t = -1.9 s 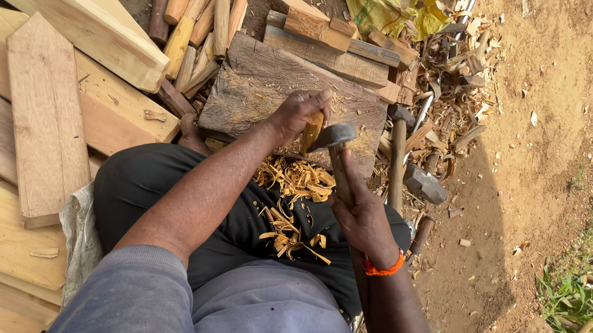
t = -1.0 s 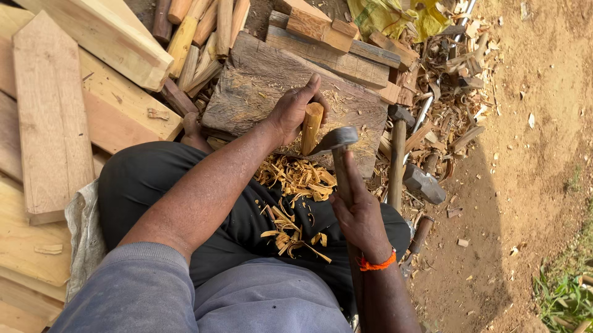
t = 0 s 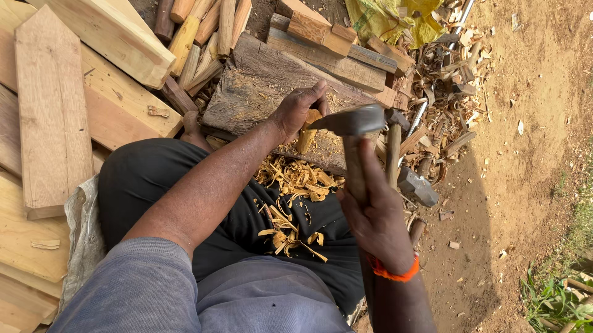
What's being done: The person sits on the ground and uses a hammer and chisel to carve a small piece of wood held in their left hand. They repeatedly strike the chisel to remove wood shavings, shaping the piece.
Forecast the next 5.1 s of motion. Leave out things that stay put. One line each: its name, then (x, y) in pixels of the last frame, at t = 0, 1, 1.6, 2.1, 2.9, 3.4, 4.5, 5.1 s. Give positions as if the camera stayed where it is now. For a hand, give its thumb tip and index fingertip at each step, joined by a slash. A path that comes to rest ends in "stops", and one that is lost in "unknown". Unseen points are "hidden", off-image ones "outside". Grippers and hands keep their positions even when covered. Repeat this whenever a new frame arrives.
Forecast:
small yellow wooden peg: (308, 132) (308, 137) (333, 112) (308, 129) (306, 136) stops
adze with metal head and wooden handle: (356, 173) (339, 177) (368, 192) (359, 186) (352, 168) (348, 168) (361, 175) (342, 171)
left hand: (321, 81)/(321, 112) (326, 84)/(324, 111) (322, 100)/(320, 97) (326, 101)/(334, 106) (332, 110)/(324, 115) (331, 103)/(323, 110) (331, 108)/(321, 111) (330, 105)/(319, 120)
right hand: (343, 195)/(367, 143) (328, 198)/(344, 144) (354, 206)/(383, 165) (344, 200)/(372, 158) (338, 192)/(363, 139) (333, 189)/(359, 133) (344, 195)/(373, 144) (332, 196)/(353, 145)

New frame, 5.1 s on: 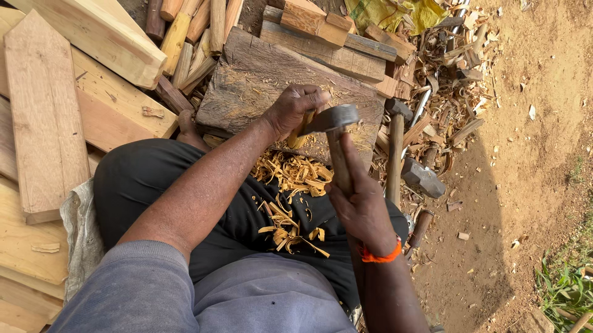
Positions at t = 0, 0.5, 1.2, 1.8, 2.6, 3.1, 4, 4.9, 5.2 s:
adze with metal head and wooden handle: (340, 166) (329, 169) (329, 173) (355, 177) (341, 170) (339, 173) (330, 171) (369, 183) (348, 169)
left hand: (327, 98)/(316, 114) (326, 100)/(314, 107) (320, 100)/(311, 102) (321, 98)/(310, 107) (311, 78)/(309, 107) (315, 83)/(308, 109) (325, 97)/(316, 111) (319, 91)/(311, 117) (321, 88)/(312, 114)
right hand: (331, 191)/(350, 139) (323, 195)/(333, 142) (326, 192)/(334, 141) (342, 196)/(365, 148) (329, 191)/(348, 144) (327, 193)/(343, 139) (325, 197)/(336, 146) (351, 197)/(383, 145) (334, 189)/(354, 138)

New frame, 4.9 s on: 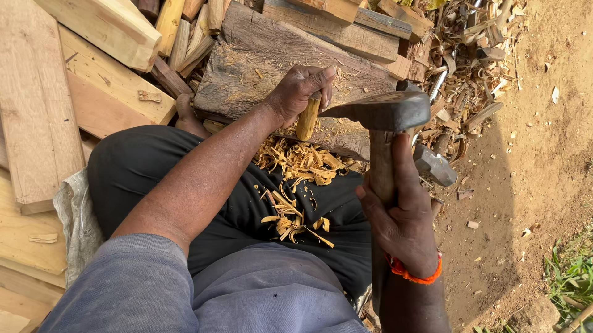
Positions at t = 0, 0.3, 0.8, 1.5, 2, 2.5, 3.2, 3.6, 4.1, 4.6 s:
small yellow wooden peg: (309, 117) (310, 112) (308, 107) (309, 109) (310, 110) (310, 113) (309, 107) (312, 101) (316, 102) (309, 111)
adze with metal head and wooden handle: (383, 176) (359, 159) (365, 157) (345, 158) (336, 159) (340, 162) (361, 164) (375, 170) (377, 168) (370, 177)
left hand: (333, 69)/(322, 99) (336, 67)/(323, 95) (334, 63)/(324, 95) (344, 56)/(331, 93) (342, 60)/(329, 91) (340, 68)/(328, 91) (337, 62)/(325, 85) (324, 44)/(335, 71) (333, 62)/(319, 70) (338, 64)/(325, 82)
right hand: (362, 190)/(403, 136) (342, 179)/(369, 125) (352, 181)/(381, 127) (340, 186)/(358, 130) (329, 185)/(345, 130) (330, 185)/(348, 130) (348, 184)/(373, 132) (359, 185)/(388, 139) (362, 183)/(393, 139) (355, 197)/(384, 146)

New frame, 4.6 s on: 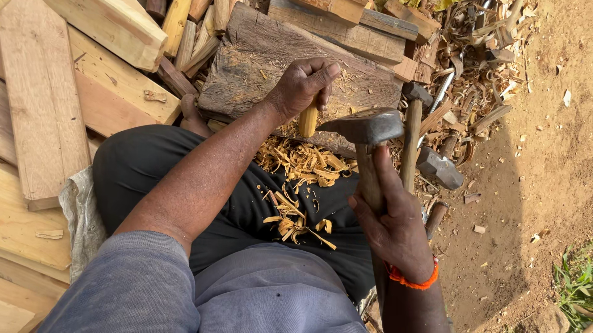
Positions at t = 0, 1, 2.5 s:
adze with metal head and wooden handle: (370, 180) (354, 167) (333, 167)
left hand: (336, 70)/(324, 88) (337, 57)/(329, 78) (333, 66)/(321, 85)
right hand: (356, 201)/(383, 149) (347, 188)/(365, 139) (328, 189)/(337, 135)

